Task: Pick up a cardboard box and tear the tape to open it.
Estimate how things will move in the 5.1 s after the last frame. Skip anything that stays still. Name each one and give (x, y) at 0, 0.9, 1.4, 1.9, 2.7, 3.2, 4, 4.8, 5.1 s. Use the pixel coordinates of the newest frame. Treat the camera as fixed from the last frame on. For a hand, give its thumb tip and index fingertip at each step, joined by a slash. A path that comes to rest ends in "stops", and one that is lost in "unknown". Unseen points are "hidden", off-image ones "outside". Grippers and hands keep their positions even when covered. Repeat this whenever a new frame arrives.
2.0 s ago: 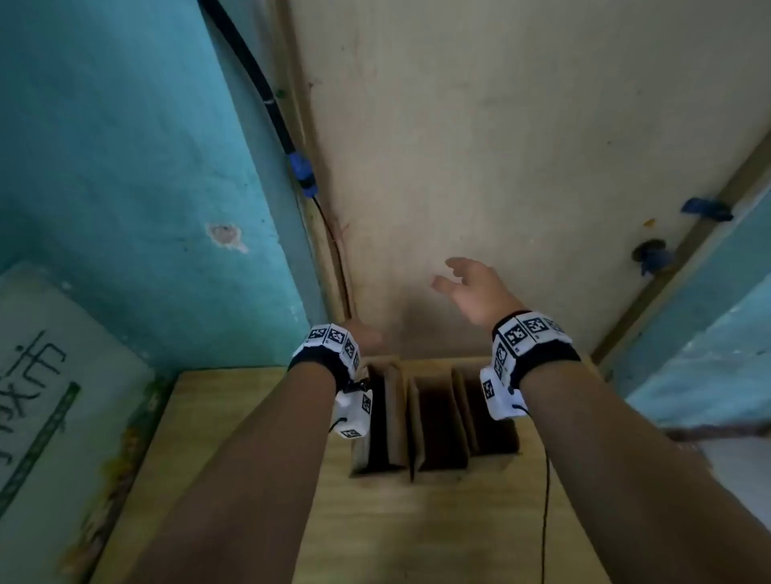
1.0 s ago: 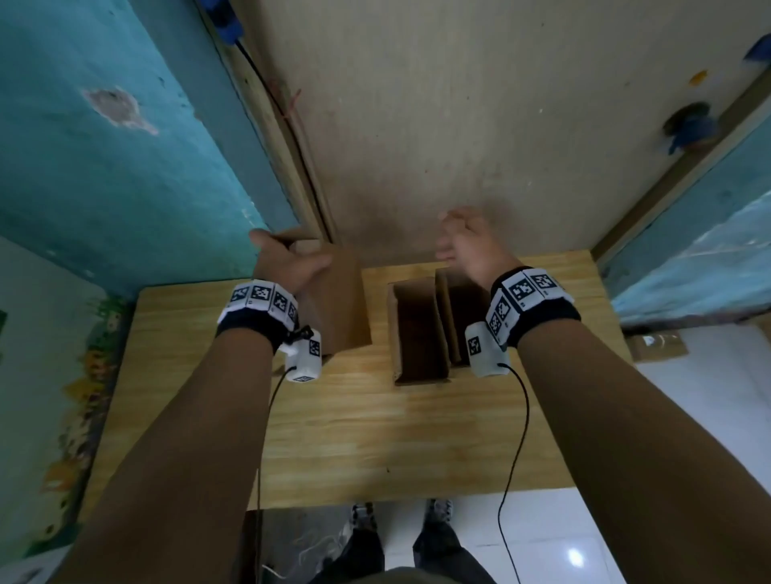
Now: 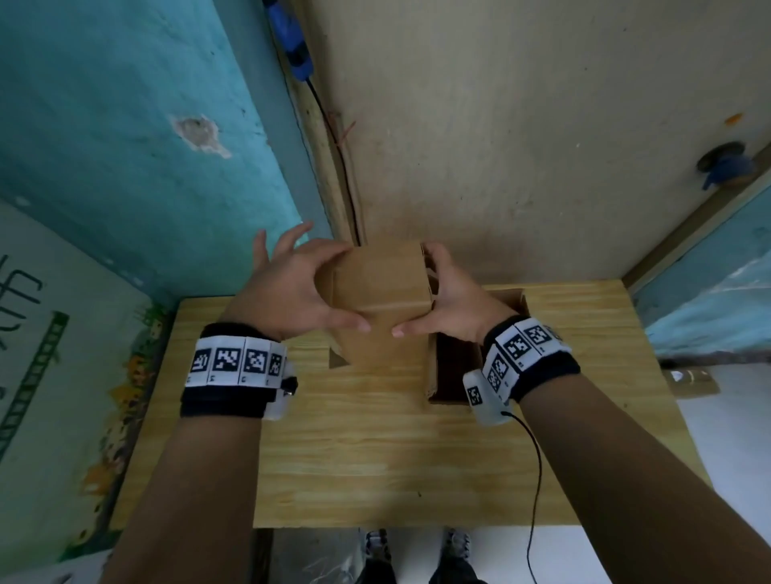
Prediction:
brown cardboard box: (379, 301) (362, 321) (354, 334) (349, 334) (354, 326) (363, 329) (372, 320) (346, 333) (322, 338)
strip of clear tape: hidden (382, 316) (376, 322) (376, 321) (421, 288) (425, 300) (428, 287) (399, 315) (441, 287)
left hand: (368, 331)/(353, 246) (367, 360)/(352, 283) (369, 367)/(356, 287) (371, 365)/(357, 284) (367, 363)/(347, 278) (371, 361)/(345, 281) (354, 362)/(318, 286) (340, 371)/(307, 293) (315, 384)/(280, 309)
right hand: (396, 333)/(413, 250) (378, 304)/(382, 296) (385, 298)/(386, 302) (378, 312)/(374, 303) (428, 267)/(425, 280) (408, 290)/(411, 307) (450, 269)/(449, 288) (420, 280)/(395, 306) (458, 251)/(433, 280)

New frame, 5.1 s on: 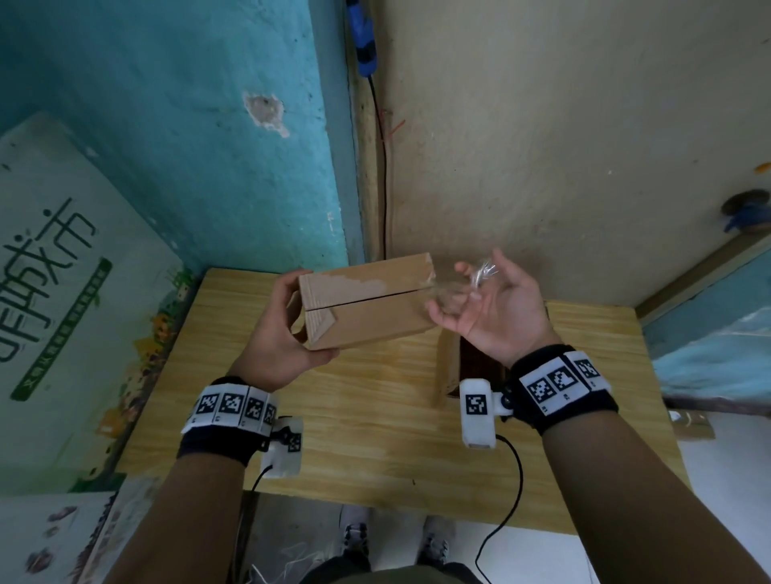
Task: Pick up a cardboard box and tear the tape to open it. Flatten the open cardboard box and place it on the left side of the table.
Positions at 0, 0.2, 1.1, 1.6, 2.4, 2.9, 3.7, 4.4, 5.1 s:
brown cardboard box: (367, 302) (368, 299) (363, 309) (364, 307) (377, 330) (368, 338) (293, 315) (286, 315) (307, 314)
strip of clear tape: (470, 281) (476, 276) (485, 301) (483, 299) (445, 314) (443, 322) (400, 347) (359, 401) (370, 410)
left hand: (337, 356)/(317, 281) (336, 358)/(316, 281) (325, 369)/(313, 277) (319, 364)/(313, 293) (341, 377)/(334, 319) (328, 376)/(328, 330) (268, 370)/(270, 334) (260, 361)/(258, 333) (275, 356)/(280, 329)
right hand: (491, 250)/(463, 273) (499, 248)/(472, 271) (514, 255)/(455, 288) (517, 250)/(458, 288) (450, 318)/(433, 295) (451, 298)/(454, 314) (404, 340)/(415, 312) (348, 396)/(361, 390) (375, 407)/(365, 404)

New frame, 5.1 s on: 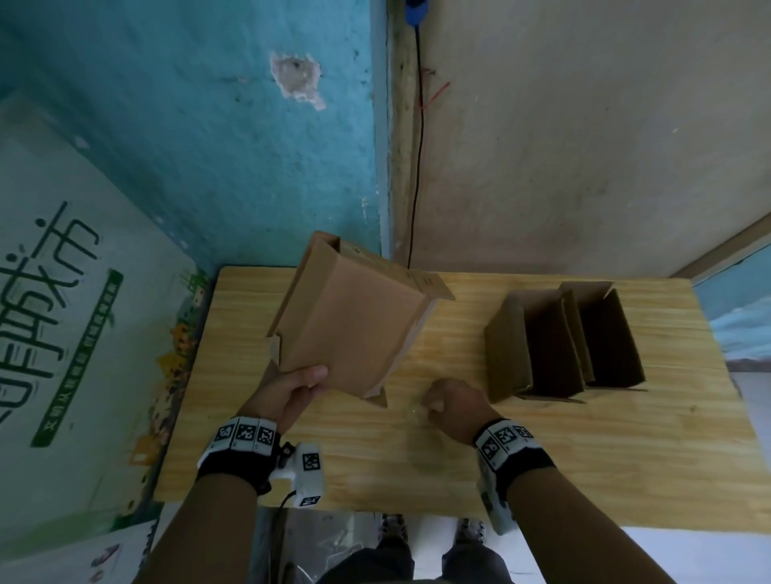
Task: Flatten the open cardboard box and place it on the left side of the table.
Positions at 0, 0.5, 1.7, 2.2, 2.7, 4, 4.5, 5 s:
brown cardboard box: (354, 317) (394, 311) (529, 331) (531, 313) (541, 299) (361, 312) (256, 330) (256, 325)
left hand: (329, 370)/(321, 334) (355, 362)/(326, 283) (453, 327)/(419, 292) (418, 339)/(421, 283) (483, 316)/(417, 239) (322, 364)/(319, 361) (237, 378)/(237, 389) (227, 374)/(201, 364)
right hand: (432, 411)/(419, 408) (497, 310)/(492, 287) (493, 308)/(523, 276) (543, 248)/(539, 242) (576, 227)/(524, 227) (454, 312)/(446, 315) (459, 302)/(435, 323) (470, 301)/(448, 329)

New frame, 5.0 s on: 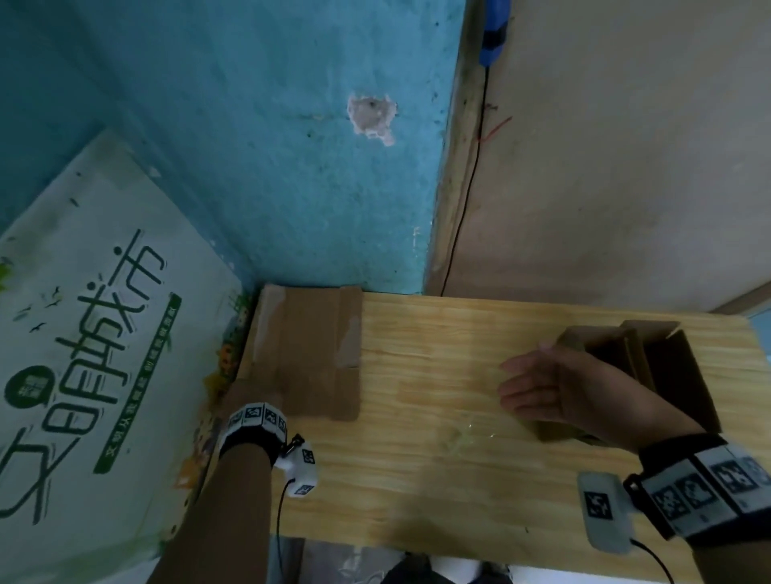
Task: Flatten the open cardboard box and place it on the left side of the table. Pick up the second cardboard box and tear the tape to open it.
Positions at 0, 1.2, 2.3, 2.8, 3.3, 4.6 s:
brown cardboard box: (583, 376) (583, 376) (575, 361) (555, 350) (567, 357) (523, 307)
left hand: (269, 398)/(243, 386) (547, 339)/(513, 332) (584, 308)/(572, 304) (600, 407)/(591, 313) (620, 421)/(606, 329) (540, 359)/(504, 289)
right hand: (537, 342)/(507, 368) (730, 359)/(734, 345) (669, 375)/(655, 305) (645, 416)/(640, 326) (653, 433)/(684, 385) (742, 317)/(738, 335)

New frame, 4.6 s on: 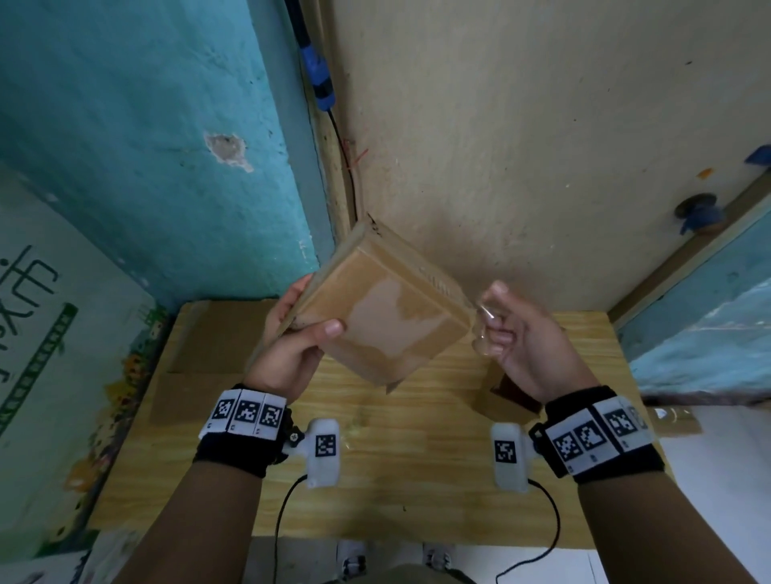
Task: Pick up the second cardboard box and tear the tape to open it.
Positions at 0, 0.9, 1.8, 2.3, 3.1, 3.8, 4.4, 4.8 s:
brown cardboard box: (383, 303) (343, 284) (318, 330) (318, 333) (363, 339) (398, 336) (430, 350) (429, 351)
strip of clear tape: (484, 328) (439, 352) (392, 398) (373, 439) stops
left hand: (341, 331)/(332, 281) (296, 303)/(302, 279) (272, 344)/(285, 323) (269, 338)/(277, 318) (346, 377)/(324, 307) (363, 336)/(353, 318) (352, 315)/(389, 317) (406, 412)/(405, 362)
right hand: (488, 291)/(487, 305) (442, 330)/(444, 343) (379, 402)/(378, 398) (378, 443)/(364, 429) (408, 308)/(395, 324) (464, 312)/(432, 316) (469, 351)/(460, 358) (473, 333)/(459, 345)

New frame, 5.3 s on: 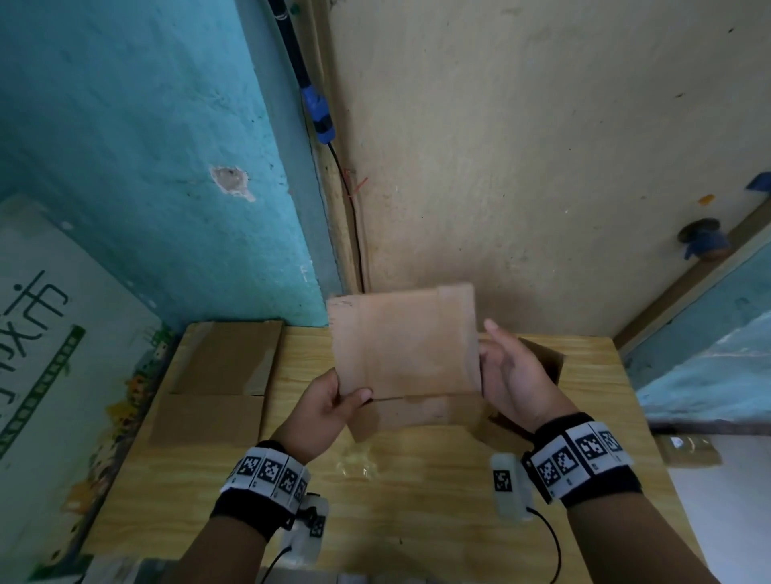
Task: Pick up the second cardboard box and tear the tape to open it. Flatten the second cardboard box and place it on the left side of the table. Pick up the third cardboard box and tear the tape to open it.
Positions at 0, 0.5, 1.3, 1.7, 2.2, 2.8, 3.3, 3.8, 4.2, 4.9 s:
brown cardboard box: (406, 355) (395, 350) (250, 374) (215, 378) stops
brown cardboard box: (538, 373) (538, 373) (538, 373) (538, 373) (518, 395) (499, 381) (506, 386) (423, 358) (425, 367) (441, 358)
left hand: (364, 387)/(369, 371) (352, 368)/(349, 364) (237, 411)/(236, 431) (175, 416)/(162, 409) (170, 429)/(165, 428) (189, 437)/(189, 430) (226, 416)/(217, 403) (377, 364)/(366, 332) (400, 395)/(395, 327) (411, 356)/(407, 333)
right hand: (489, 324)/(445, 339) (442, 368)/(435, 347) (456, 384)/(462, 378) (458, 380)/(464, 379) (487, 397)/(511, 400) (485, 400)/(482, 405) (491, 401)/(488, 408) (451, 384)/(447, 376) (439, 381)/(464, 312) (452, 388)/(458, 318)

